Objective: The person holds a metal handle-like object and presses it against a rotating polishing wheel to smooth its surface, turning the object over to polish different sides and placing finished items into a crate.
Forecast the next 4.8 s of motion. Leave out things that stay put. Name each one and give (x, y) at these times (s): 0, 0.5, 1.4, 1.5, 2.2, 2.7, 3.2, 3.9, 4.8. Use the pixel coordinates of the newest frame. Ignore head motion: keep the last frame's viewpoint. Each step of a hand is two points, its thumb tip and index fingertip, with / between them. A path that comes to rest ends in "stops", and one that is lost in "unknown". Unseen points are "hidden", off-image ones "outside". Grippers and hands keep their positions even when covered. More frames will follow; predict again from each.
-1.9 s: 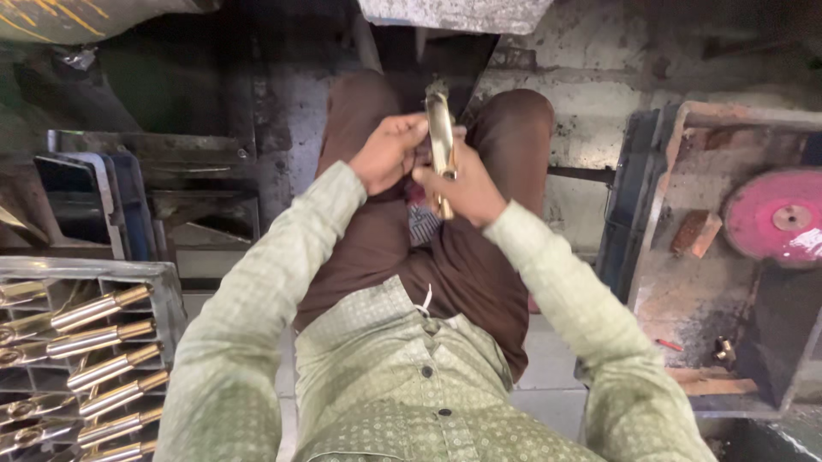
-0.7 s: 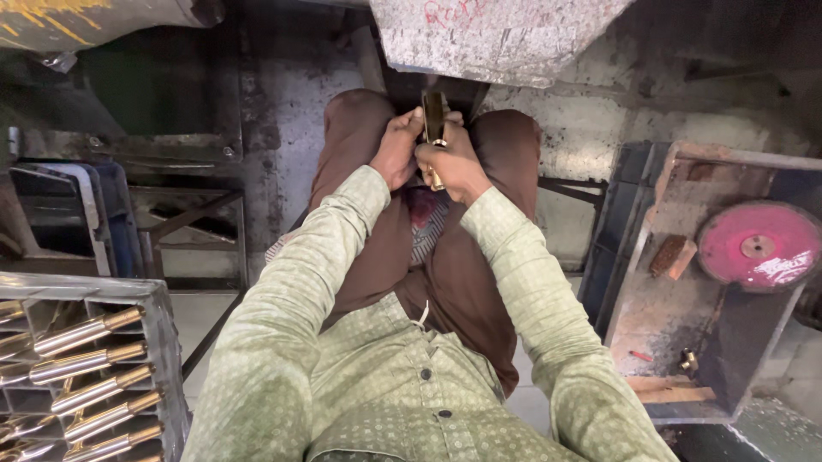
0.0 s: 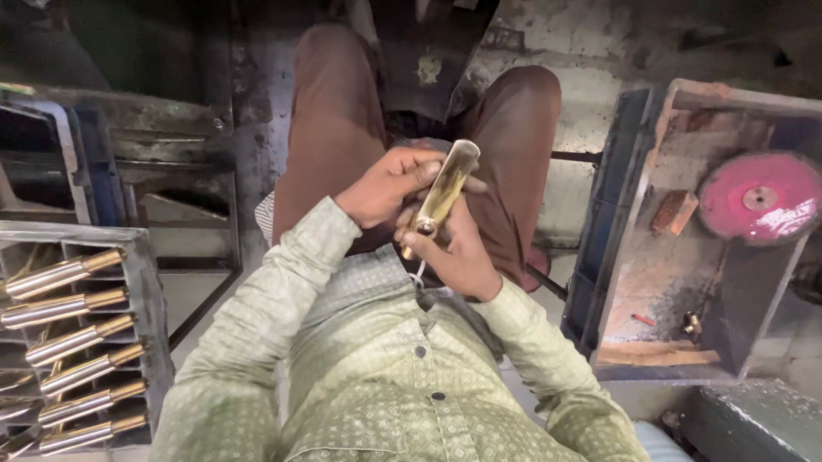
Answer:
curved brass tap body with threaded end: (441, 199) (500, 197) (443, 242) (442, 240) (445, 134) (435, 79) (437, 77) (442, 77) (430, 184)
left hand: (437, 165)/(471, 171) (412, 174)/(448, 188) (424, 196)/(444, 185) (426, 191)/(445, 180) (426, 75)/(446, 76) (407, 32)/(431, 42) (414, 33)/(443, 47) (422, 38)/(438, 50) (430, 120)/(465, 116)
right hand: (408, 237)/(419, 192) (443, 212)/(473, 182) (458, 242)/(432, 237) (455, 242)/(429, 237) (446, 128)/(436, 137) (433, 61)/(425, 72) (438, 57)/(429, 69) (439, 54)/(430, 66) (427, 196)/(415, 188)

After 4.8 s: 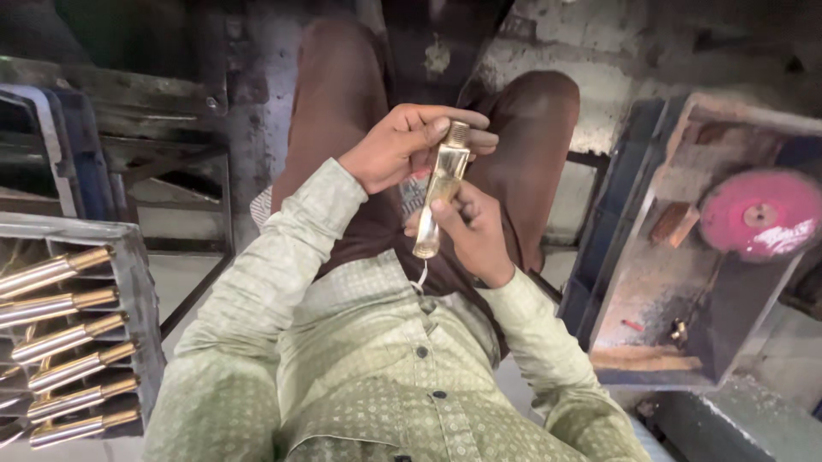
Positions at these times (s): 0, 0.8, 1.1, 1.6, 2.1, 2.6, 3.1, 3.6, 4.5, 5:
curved brass tap body with threaded end: (442, 190) (457, 156) (463, 80) (455, 82) (458, 81) (443, 88) (427, 217) (441, 198) (452, 77) (456, 78)
left hand: (446, 125)/(480, 122) (434, 83)/(464, 87) (432, 35)/(462, 46) (430, 51)/(441, 53) (433, 49)/(451, 49) (437, 52)/(459, 62) (440, 153)/(476, 158) (438, 127)/(477, 132) (429, 44)/(456, 49) (433, 46)/(463, 58)
right hand: (438, 202)/(425, 193) (456, 152)/(449, 162) (457, 63)/(449, 71) (452, 50)/(441, 61) (454, 55)/(445, 70) (445, 74)/(433, 79) (422, 229)/(410, 221) (438, 206)/(424, 202) (450, 55)/(441, 63) (454, 60)/(443, 72)

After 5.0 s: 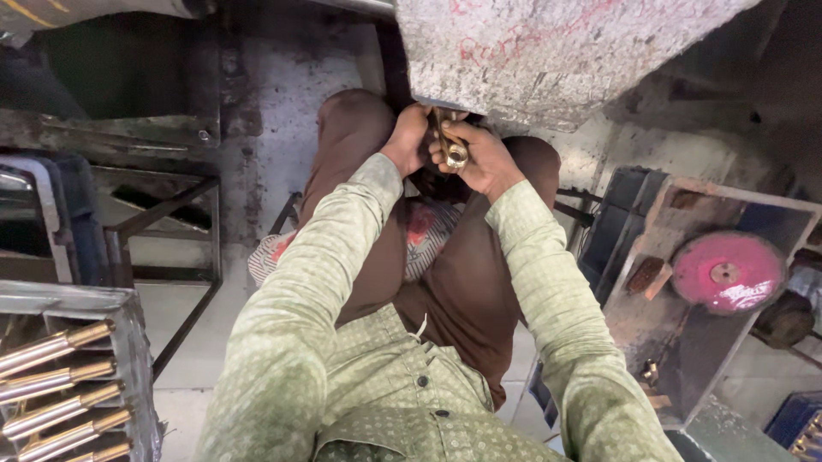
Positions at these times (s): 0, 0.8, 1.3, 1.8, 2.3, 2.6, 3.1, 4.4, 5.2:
curved brass tap body with threaded end: (451, 139) (418, 313) (410, 335) (408, 340) (408, 345) (382, 349) (321, 348) (304, 292) outside
left hand: (429, 104)/(458, 118) (417, 264)/(459, 264) (401, 288)/(444, 285) (394, 296)/(440, 292) (387, 303)/(435, 294) (362, 330)/(387, 308) (295, 388)/(280, 354) (48, 382)/outside outside
right hand: (449, 126)/(438, 135) (412, 323)/(399, 309) (404, 345)/(392, 318) (399, 351)/(393, 332) (403, 351)/(394, 335) (386, 351)/(378, 338) (351, 333)/(338, 314) (321, 310)/(305, 302) (276, 335)/(242, 315)

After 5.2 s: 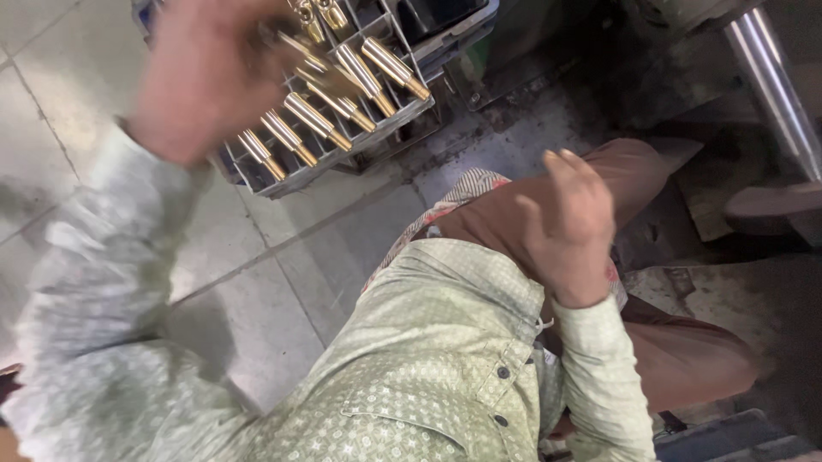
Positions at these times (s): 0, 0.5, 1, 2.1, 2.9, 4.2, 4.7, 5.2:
curved brass tap body with threaded end: (293, 54) (217, 13) hidden hidden hidden hidden hidden hidden
curved brass tap body with threaded end: hidden hidden hidden (614, 250) (645, 290) (632, 265) (643, 282) (657, 268)
left hand: (280, 57)/(287, 38) (202, 8)/outside outside (643, 200)/(677, 195) (699, 235)/(743, 240) (641, 217)/(655, 201) (611, 223)/(624, 196) (629, 213)/(649, 199)
right hand: (523, 197)/(549, 155) (661, 284)/(686, 276) (658, 293)/(682, 289) (617, 302)/(590, 261) (585, 345)/(616, 299) (655, 358)/(621, 292) (671, 355)/(671, 300) (639, 274)/(637, 257)

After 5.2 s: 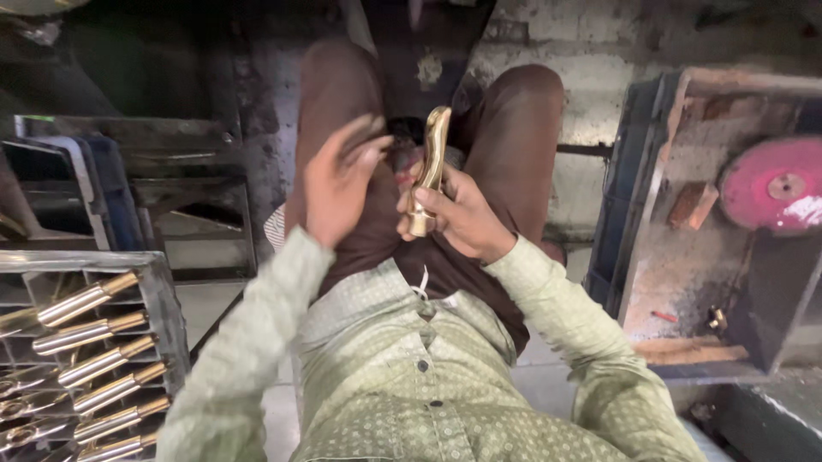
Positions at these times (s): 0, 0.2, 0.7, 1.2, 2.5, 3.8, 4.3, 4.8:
curved brass tap body with threaded end: (430, 171) (428, 128) (427, 89) (423, 87) (425, 219) (421, 96) (420, 108) (418, 228)
left hand: (372, 159)/(370, 132) (412, 87)/(432, 92) (411, 59)/(433, 69) (412, 65)/(430, 74) (421, 191)/(456, 175) (414, 72)/(431, 80) (422, 89)/(431, 99) (420, 203)/(459, 191)
right hand: (423, 192)/(414, 177) (419, 130)/(417, 141) (417, 86)/(413, 93) (411, 85)/(411, 94) (390, 251)/(404, 231) (407, 82)/(408, 85) (405, 96)/(406, 106) (374, 252)/(389, 239)

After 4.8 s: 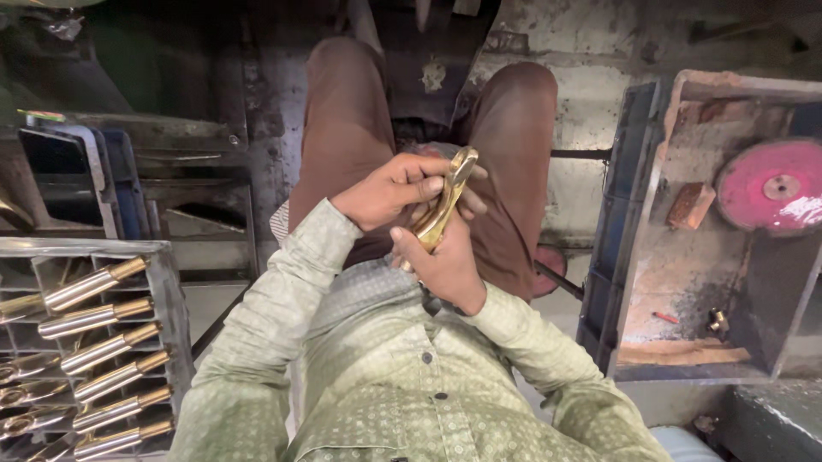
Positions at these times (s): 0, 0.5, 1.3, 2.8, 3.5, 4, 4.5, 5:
curved brass tap body with threaded end: (441, 209) (441, 196) (432, 78) (429, 96) (435, 216) (439, 236) (442, 242) (441, 127)
left hand: (445, 183)/(482, 174) (442, 168)/(478, 160) (429, 50)/(447, 56) (435, 76)/(442, 89) (449, 193)/(470, 204) (443, 222)/(469, 206) (443, 228)/(470, 214) (434, 100)/(450, 111)
right hand: (396, 233)/(410, 221) (399, 231)/(414, 208) (424, 65)/(421, 70) (418, 76)/(415, 86) (384, 240)/(385, 217) (397, 289)/(399, 248) (406, 301)/(407, 257) (422, 136)/(424, 143)

